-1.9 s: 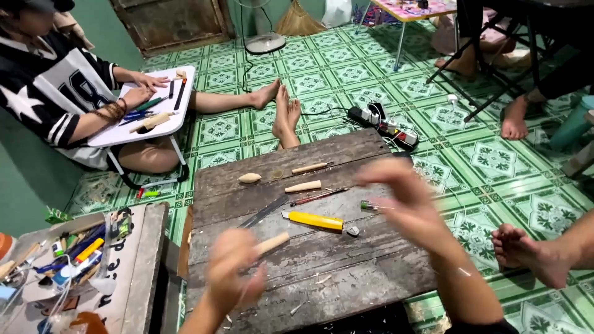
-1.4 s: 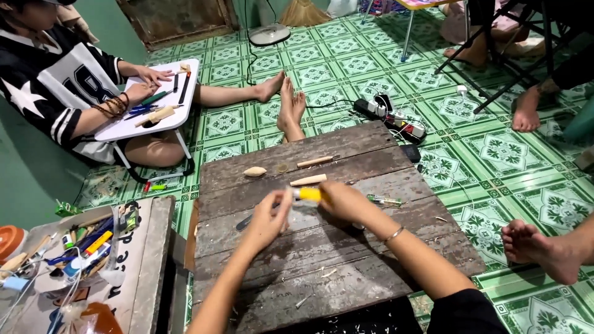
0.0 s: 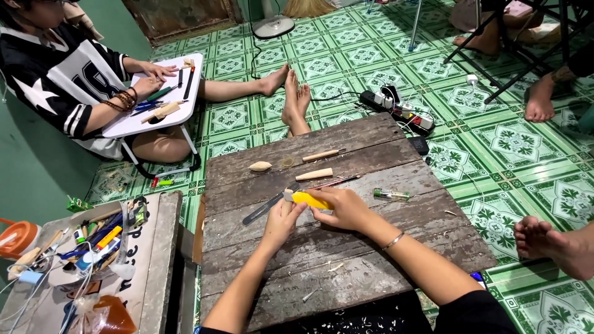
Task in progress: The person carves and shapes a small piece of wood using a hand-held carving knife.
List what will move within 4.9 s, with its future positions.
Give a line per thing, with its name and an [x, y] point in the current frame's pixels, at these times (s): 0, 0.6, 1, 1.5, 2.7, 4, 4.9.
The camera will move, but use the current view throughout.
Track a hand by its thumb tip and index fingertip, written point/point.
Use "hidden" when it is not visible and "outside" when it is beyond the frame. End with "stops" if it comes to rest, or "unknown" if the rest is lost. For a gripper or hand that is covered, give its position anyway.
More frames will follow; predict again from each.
yellow utility knife: [311, 200] [311, 203] [312, 196] [313, 200] [350, 157] [311, 201] [309, 202]
left hand: [309, 206]/[298, 214] [309, 210]/[297, 215] [304, 202]/[293, 213] [308, 204]/[297, 215] [295, 199]/[296, 203] [305, 204]/[299, 201] [300, 203]/[291, 198]
right hand: [314, 210]/[307, 194] [314, 212]/[309, 196] [311, 205]/[308, 188] [315, 207]/[309, 194] [340, 169]/[352, 147] [316, 203]/[313, 203] [313, 206]/[307, 204]

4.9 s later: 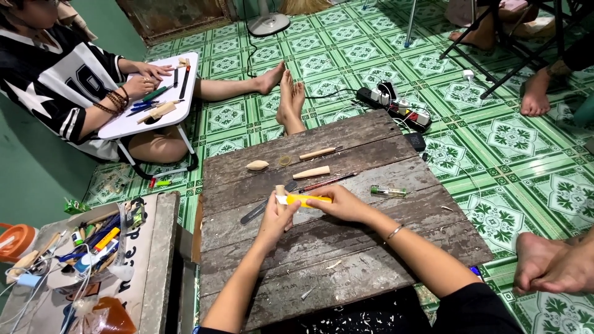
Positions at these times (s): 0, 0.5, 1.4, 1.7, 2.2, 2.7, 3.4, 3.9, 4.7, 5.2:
yellow utility knife: [307, 199] [302, 194] [311, 195] [312, 199] [311, 199] [312, 198] [318, 178] [310, 199] [310, 199] [305, 197]
left hand: [298, 201]/[290, 196] [294, 194]/[290, 210] [298, 196]/[292, 205] [305, 205]/[298, 197] [304, 205]/[295, 204] [303, 203]/[296, 199] [302, 200]/[296, 195] [301, 200]/[295, 197] stops
right hand: [311, 204]/[305, 202] [305, 197]/[299, 194] [312, 200]/[309, 196] [316, 204]/[313, 201] [315, 203]/[311, 199] [314, 204]/[311, 199] [320, 179]/[315, 178] [313, 202]/[308, 202] [314, 204]/[310, 199] [306, 202]/[304, 200]

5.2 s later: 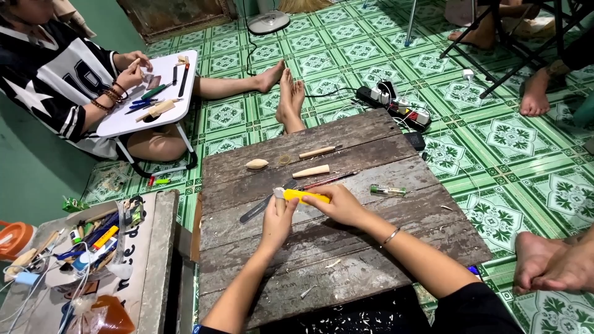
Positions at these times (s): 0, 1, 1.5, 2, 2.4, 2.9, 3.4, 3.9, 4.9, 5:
right hand: [306, 202]/[303, 199] [313, 204]/[325, 213] [309, 202]/[323, 211] [307, 200]/[320, 210] [309, 201]/[323, 209] [310, 202]/[323, 211] [312, 203]/[328, 211] [307, 201]/[320, 211] stops

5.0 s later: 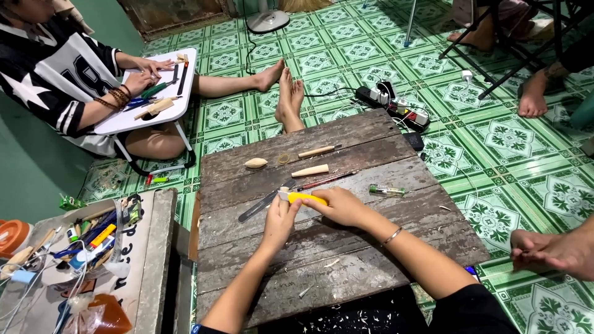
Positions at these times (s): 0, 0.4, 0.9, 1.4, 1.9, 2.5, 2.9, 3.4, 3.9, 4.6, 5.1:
left hand: [302, 200]/[297, 203] [301, 200]/[296, 207] [308, 203]/[296, 207] [303, 198]/[291, 211] [303, 199]/[296, 209] [299, 195]/[292, 212] [304, 200]/[294, 214] [298, 195]/[291, 214] [306, 200]/[295, 203] [303, 204]/[296, 194] [306, 202]/[295, 191]

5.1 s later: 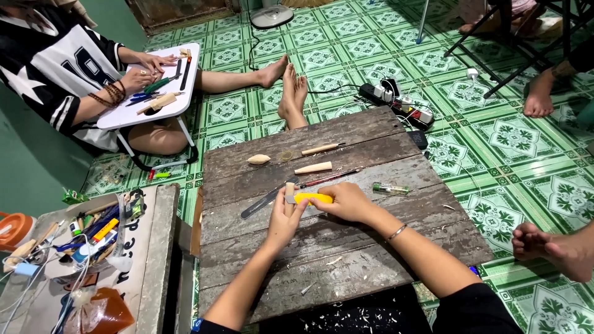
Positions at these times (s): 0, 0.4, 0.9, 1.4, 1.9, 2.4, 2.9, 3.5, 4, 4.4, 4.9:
left hand: [308, 201]/[297, 189] [310, 200]/[301, 204] [306, 199]/[296, 190] [307, 200]/[295, 191] [305, 202]/[293, 189] [305, 197]/[291, 193] [305, 201]/[294, 192] [304, 197]/[294, 195] [304, 197]/[295, 203] stops
right hand: [315, 201]/[329, 207] [315, 188]/[328, 199] stops

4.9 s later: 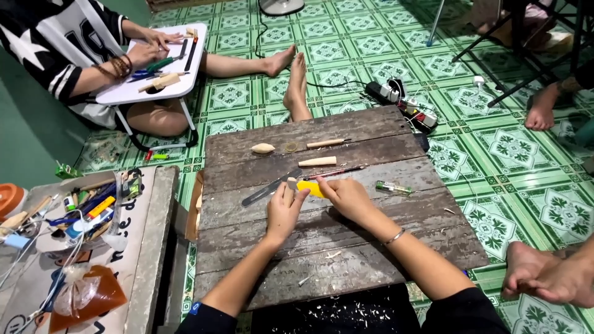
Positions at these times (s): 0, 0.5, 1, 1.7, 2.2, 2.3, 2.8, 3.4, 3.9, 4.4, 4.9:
left hand: [310, 189]/[298, 196] [305, 188]/[299, 178] [308, 191]/[298, 185] [303, 182]/[295, 194] [307, 189]/[298, 180] [304, 187]/[295, 180] [307, 190]/[297, 178] [301, 186]/[295, 179] [306, 188]/[299, 183] [307, 190]/[294, 172] [303, 188]/[293, 174]
right hand: [319, 179]/[334, 202] [319, 203]/[311, 183] [317, 200]/[311, 185] [311, 197]/[307, 179] stops

